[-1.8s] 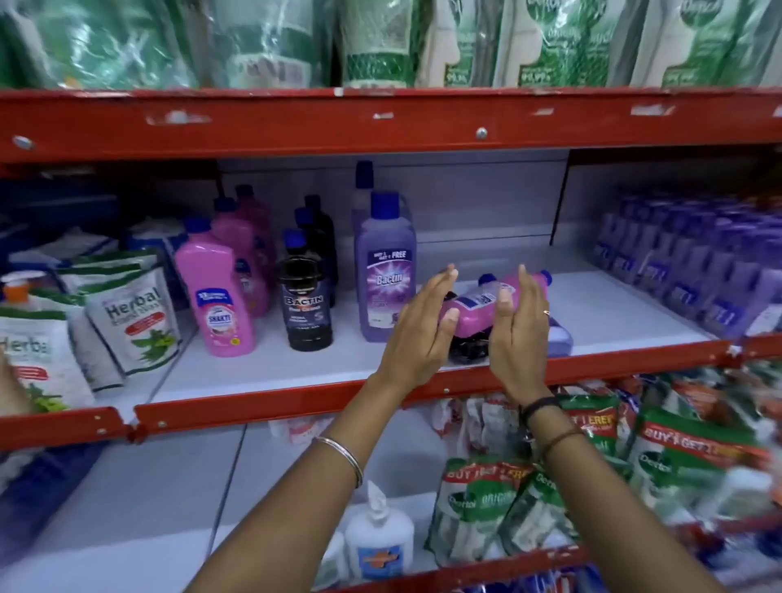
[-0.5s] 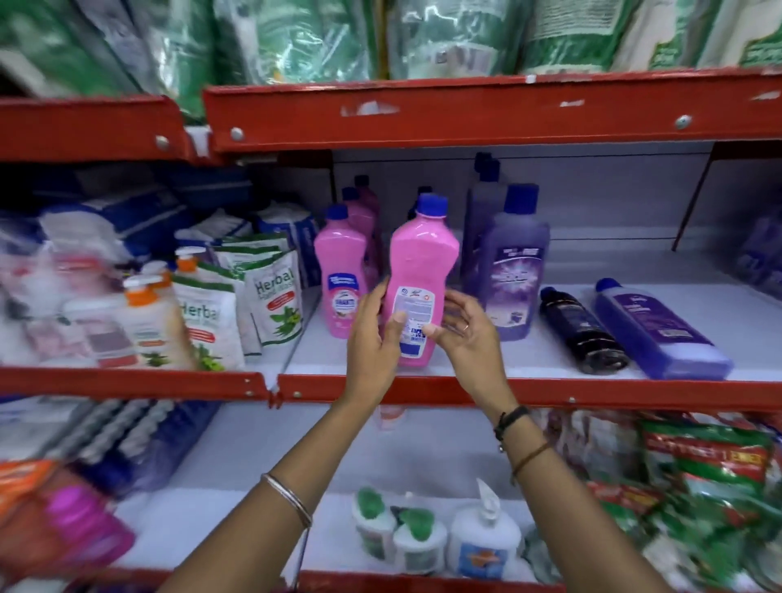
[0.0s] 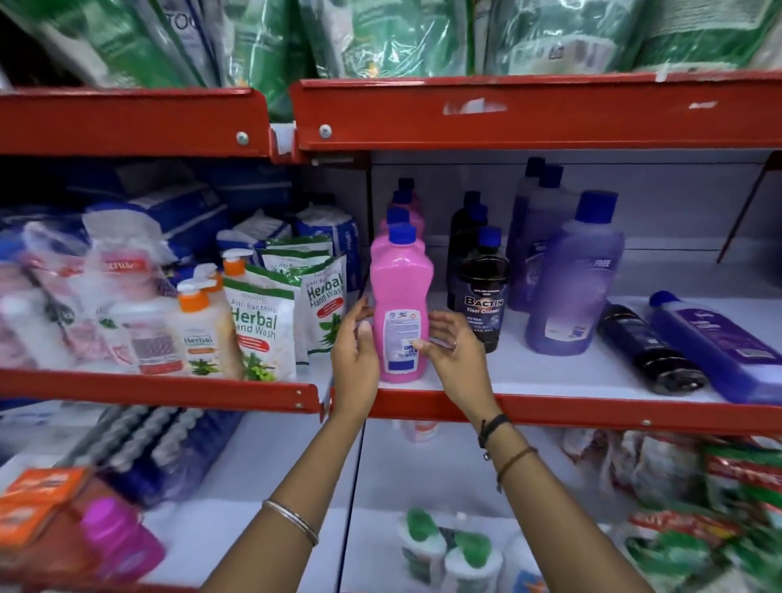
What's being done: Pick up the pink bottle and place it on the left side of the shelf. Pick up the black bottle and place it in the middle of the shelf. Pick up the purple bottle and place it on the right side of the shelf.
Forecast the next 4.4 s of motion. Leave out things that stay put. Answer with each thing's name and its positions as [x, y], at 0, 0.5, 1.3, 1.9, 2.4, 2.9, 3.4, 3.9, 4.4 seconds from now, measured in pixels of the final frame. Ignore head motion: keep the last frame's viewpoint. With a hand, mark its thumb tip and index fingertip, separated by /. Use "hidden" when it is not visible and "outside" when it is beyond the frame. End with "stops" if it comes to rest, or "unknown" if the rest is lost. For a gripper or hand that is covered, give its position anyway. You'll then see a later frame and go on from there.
black Bactin floor cleaner bottle: [650, 351] [650, 351] [650, 351] [646, 349] [627, 303] [489, 321] [487, 319] [486, 320] [479, 322]
left hand: [368, 321]/[367, 297] [385, 334]/[377, 305] [526, 356]/[523, 332] [655, 350]/[623, 341] [605, 329]/[594, 291] [459, 359]/[469, 316] [481, 354]/[469, 317] [469, 358]/[458, 328] [614, 367]/[602, 336]
right hand: [414, 342]/[427, 318] [398, 352]/[407, 328] [582, 338]/[583, 326] [660, 349]/[663, 351] [634, 333]/[650, 301] [497, 348]/[517, 314] [493, 352]/[498, 330] [513, 349]/[502, 327] [659, 341]/[658, 323]

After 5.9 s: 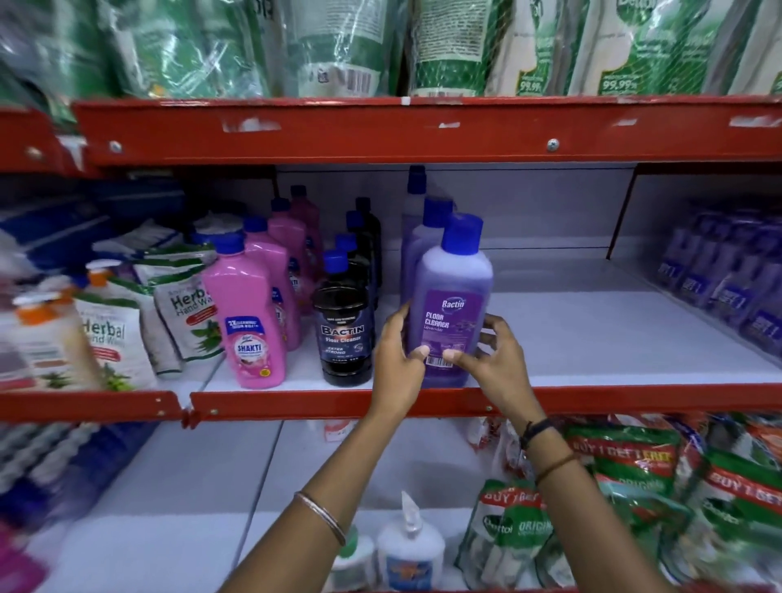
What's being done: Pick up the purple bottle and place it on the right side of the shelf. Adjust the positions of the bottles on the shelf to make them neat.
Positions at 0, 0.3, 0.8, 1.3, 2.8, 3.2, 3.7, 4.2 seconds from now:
left hand: [429, 348]/[421, 295] [427, 343]/[413, 317] [443, 350]/[405, 309] [413, 317]/[408, 303] [287, 331]/[310, 298] [267, 352]/[297, 313] [188, 334]/[215, 306] [163, 347]/[199, 315]
right hand: [444, 348]/[472, 316] [454, 342]/[473, 324] [454, 339]/[451, 324] [474, 324]/[463, 325] [379, 325]/[366, 309] [376, 346]/[368, 327] [252, 335]/[257, 321] [267, 352]/[270, 331]

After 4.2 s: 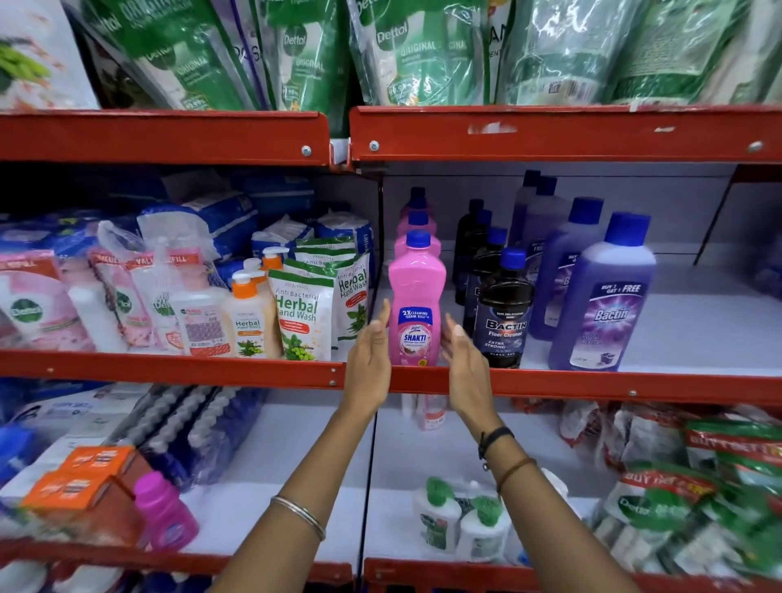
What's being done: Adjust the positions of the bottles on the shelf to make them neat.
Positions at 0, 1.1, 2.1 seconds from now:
left hand: [379, 318]/[388, 295] [471, 326]/[474, 308] [575, 303]/[579, 287]
right hand: [453, 329]/[441, 312] [550, 323]/[521, 318] [681, 328]/[626, 317]

